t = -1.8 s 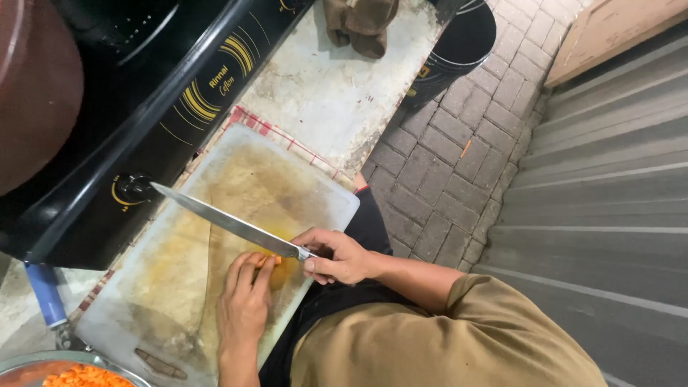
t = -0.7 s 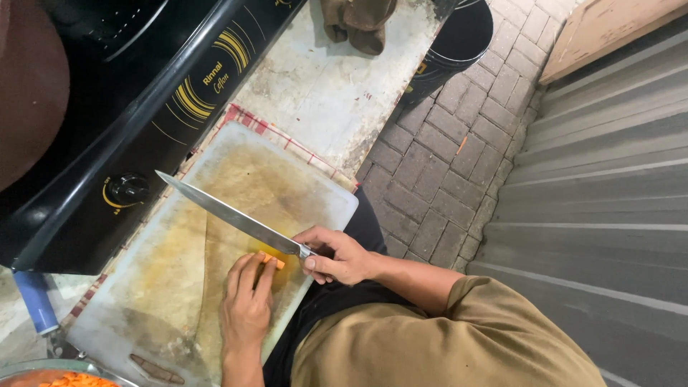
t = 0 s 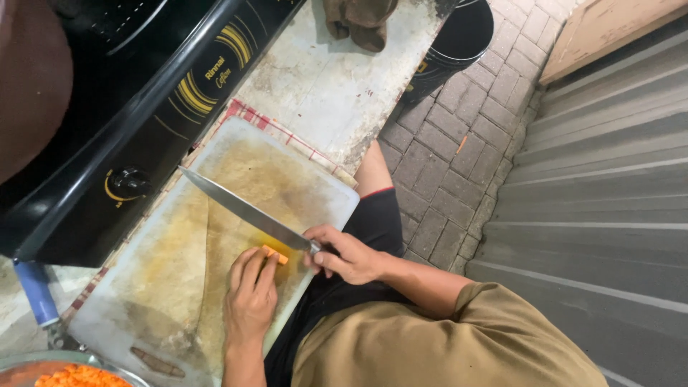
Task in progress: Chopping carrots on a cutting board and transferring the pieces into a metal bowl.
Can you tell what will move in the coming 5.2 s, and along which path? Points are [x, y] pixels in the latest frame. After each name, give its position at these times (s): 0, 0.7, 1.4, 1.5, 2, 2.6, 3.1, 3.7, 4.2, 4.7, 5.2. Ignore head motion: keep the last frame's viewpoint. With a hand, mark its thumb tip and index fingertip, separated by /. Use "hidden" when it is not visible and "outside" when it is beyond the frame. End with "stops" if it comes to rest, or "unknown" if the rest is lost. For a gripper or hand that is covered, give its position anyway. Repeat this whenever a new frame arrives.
large kitchen knife: [264, 223] [273, 252] [257, 249] [253, 248] [266, 254] [281, 253] [277, 251] [281, 248] [279, 248] stops
bunch of carrot pieces: [275, 255] [263, 263] [266, 259] [268, 261] [260, 267] [273, 253] [276, 251] stops
left hand: [267, 263]/[275, 257] [258, 274]/[266, 260] [255, 275]/[265, 256] [256, 273]/[265, 258] [250, 283]/[258, 265] [261, 269]/[267, 254] [259, 261]/[269, 252] [264, 257]/[271, 251] stops
right hand: [316, 255]/[304, 243] [322, 276]/[301, 253] [311, 275]/[284, 256] [307, 272]/[280, 254] [320, 280]/[290, 258] [327, 276]/[298, 252] [333, 274]/[305, 253] [334, 273]/[305, 250] [333, 270]/[304, 248] [332, 272]/[303, 249] [328, 269]/[298, 246]

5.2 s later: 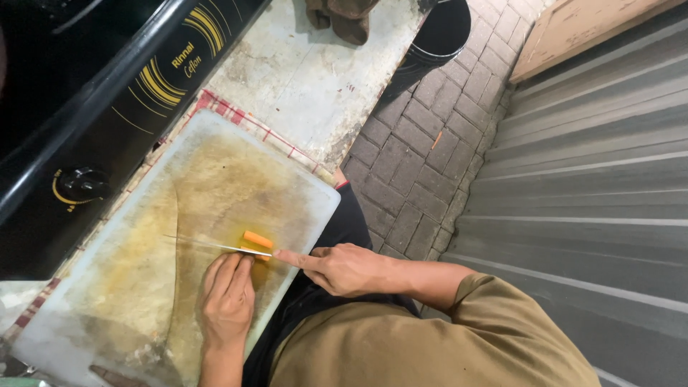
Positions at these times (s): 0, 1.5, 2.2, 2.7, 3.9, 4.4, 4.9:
large kitchen knife: [253, 252] [265, 247] [260, 257] [258, 261] [276, 241] [273, 248] [273, 256]
bunch of carrot pieces: [258, 256] [260, 256] [248, 263] [247, 268] [233, 261] [242, 263] [245, 265]
left hand: [245, 261]/[249, 257] [270, 264]/[251, 254] [260, 270]/[209, 243] [259, 274]/[227, 250] [229, 270]/[217, 247] [260, 266]/[230, 252] [255, 271]/[235, 257]
right hand: [310, 273]/[279, 250] [296, 280]/[271, 259] [301, 293]/[274, 279] [303, 299]/[267, 275] [306, 263]/[284, 239] [306, 271]/[281, 245] [303, 277]/[279, 251]

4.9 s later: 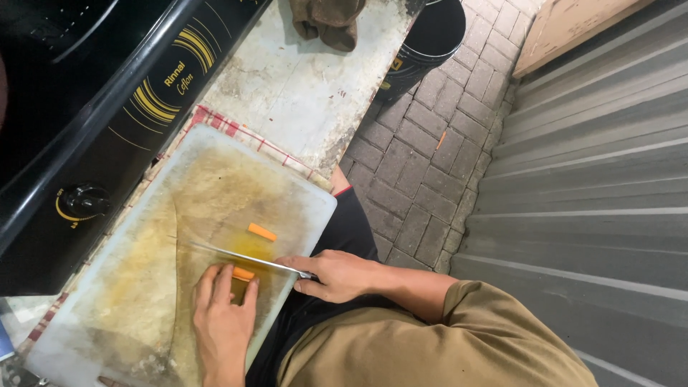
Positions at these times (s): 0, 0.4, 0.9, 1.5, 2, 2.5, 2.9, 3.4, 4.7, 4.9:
large kitchen knife: [269, 263] [259, 269] [275, 238] [278, 261] [274, 264] [263, 262] [266, 261] [250, 262] stops
bunch of carrot pieces: [243, 274] [242, 274] [250, 266] [257, 263] [259, 264] [259, 264] [256, 262] [254, 259] [252, 257] [245, 259]
left hand: [253, 279]/[233, 266] [246, 277]/[227, 269] [259, 271]/[247, 265] [242, 271]/[254, 263] [248, 269]/[253, 265] [242, 274]/[249, 265] [236, 273]/[249, 261] [230, 278]/[248, 269] [240, 271]/[247, 263] [241, 274]/[247, 267]
right hand: [299, 284]/[274, 259] [295, 294]/[271, 265] [305, 261]/[285, 236] [298, 278]/[276, 253] [298, 283]/[273, 257] [298, 283]/[274, 255] [295, 281]/[272, 254] [296, 282]/[272, 258] [292, 271]/[294, 262] [297, 280]/[255, 256]

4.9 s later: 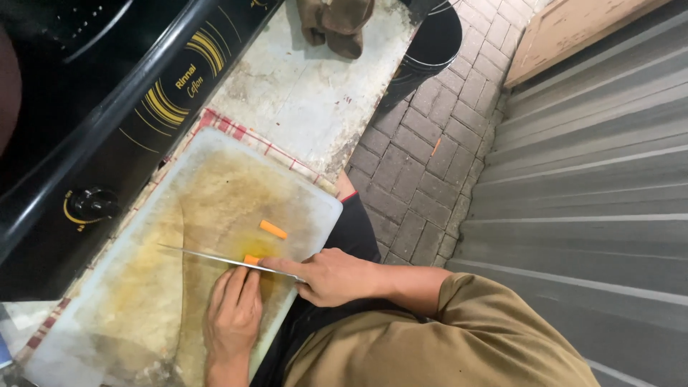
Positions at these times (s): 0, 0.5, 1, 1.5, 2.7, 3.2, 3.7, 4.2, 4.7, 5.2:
large kitchen knife: [256, 267] [267, 257] [276, 231] [278, 224] [286, 211] [282, 218] [290, 246] [283, 247] [278, 245] [275, 242]
bunch of carrot pieces: [254, 262] [255, 263] [266, 262] [266, 258] [274, 260] stops
carrot slice: [273, 229] [273, 229] hidden hidden [275, 239] [266, 242] [265, 244] [266, 245] stops
left hand: [250, 278]/[256, 270] [254, 267]/[256, 264] [257, 267]/[259, 248] [261, 264]/[261, 256] [262, 251]/[273, 239] [252, 258]/[266, 243] [259, 252]/[260, 246] [263, 252]/[261, 249] stops
right hand: [305, 284]/[263, 259] [299, 280]/[276, 274] [302, 266]/[284, 249] [299, 262]/[283, 240] [308, 252]/[296, 234] [307, 256]/[291, 224] [317, 265]/[297, 240] [315, 268]/[295, 243] [313, 265]/[321, 259] [305, 260]/[311, 252]

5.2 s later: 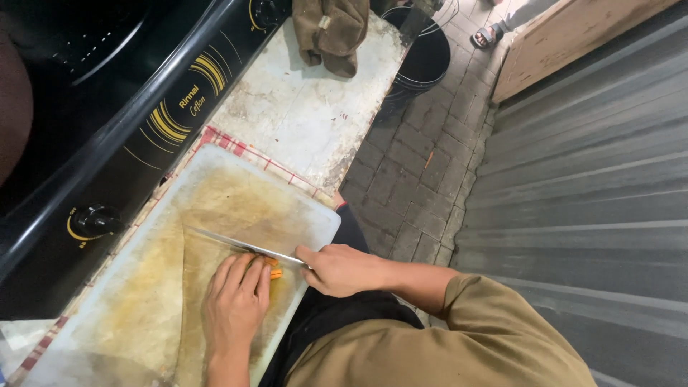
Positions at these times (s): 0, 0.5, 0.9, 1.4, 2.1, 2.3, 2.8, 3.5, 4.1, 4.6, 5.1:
large kitchen knife: [275, 255] [279, 257] [283, 246] [279, 257] [281, 240] [293, 244] [280, 265] [257, 272] [252, 266] stops
bunch of carrot pieces: [275, 273] [275, 273] [268, 274] [270, 270] [271, 269] [272, 273] [264, 284] [257, 292] stops
left hand: [266, 265]/[263, 260] [265, 268]/[253, 261] [267, 265]/[242, 244] [263, 265]/[256, 258] [279, 271]/[265, 257] [277, 291]/[264, 269] [266, 301]/[238, 292] [256, 302]/[249, 301] stops
right hand: [305, 272]/[310, 264] [302, 282]/[282, 270] [301, 273]/[303, 270] [297, 283]/[276, 256] [302, 278]/[287, 250] [318, 281]/[305, 241] [312, 299]/[296, 265] [297, 292]/[278, 274] [296, 290]/[293, 284] [300, 296]/[300, 287] [293, 292]/[294, 283]

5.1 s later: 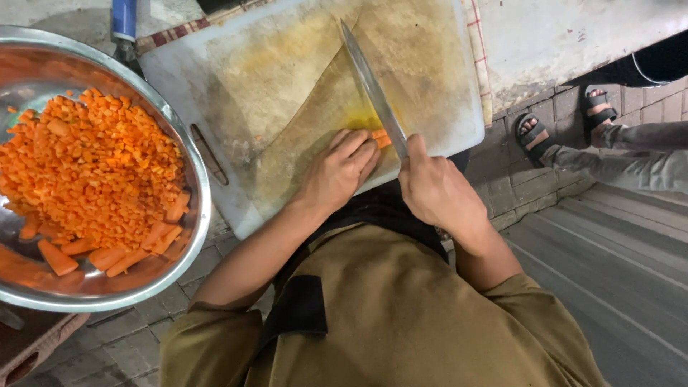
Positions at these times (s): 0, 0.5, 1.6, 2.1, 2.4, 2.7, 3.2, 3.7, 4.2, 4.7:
large kitchen knife: [387, 118] [380, 108] [381, 114] [373, 102] [383, 106] [379, 115] [376, 108] [371, 115] [368, 108] [376, 120]
bunch of carrot pieces: [380, 139] [386, 137] [398, 130] [390, 135] [391, 135] [398, 128] [394, 133] [396, 127] stops
left hand: [380, 145]/[373, 149] [388, 147]/[393, 139] [390, 143]/[390, 140] stops
right hand: [410, 168]/[413, 161] [390, 160]/[401, 148] [402, 169]/[402, 166] [387, 153]/[392, 145] [398, 163]/[402, 155] [397, 172]/[400, 165] [391, 161]/[395, 154] [391, 172]/[393, 167] [385, 162]/[389, 152] [402, 175]/[403, 171]

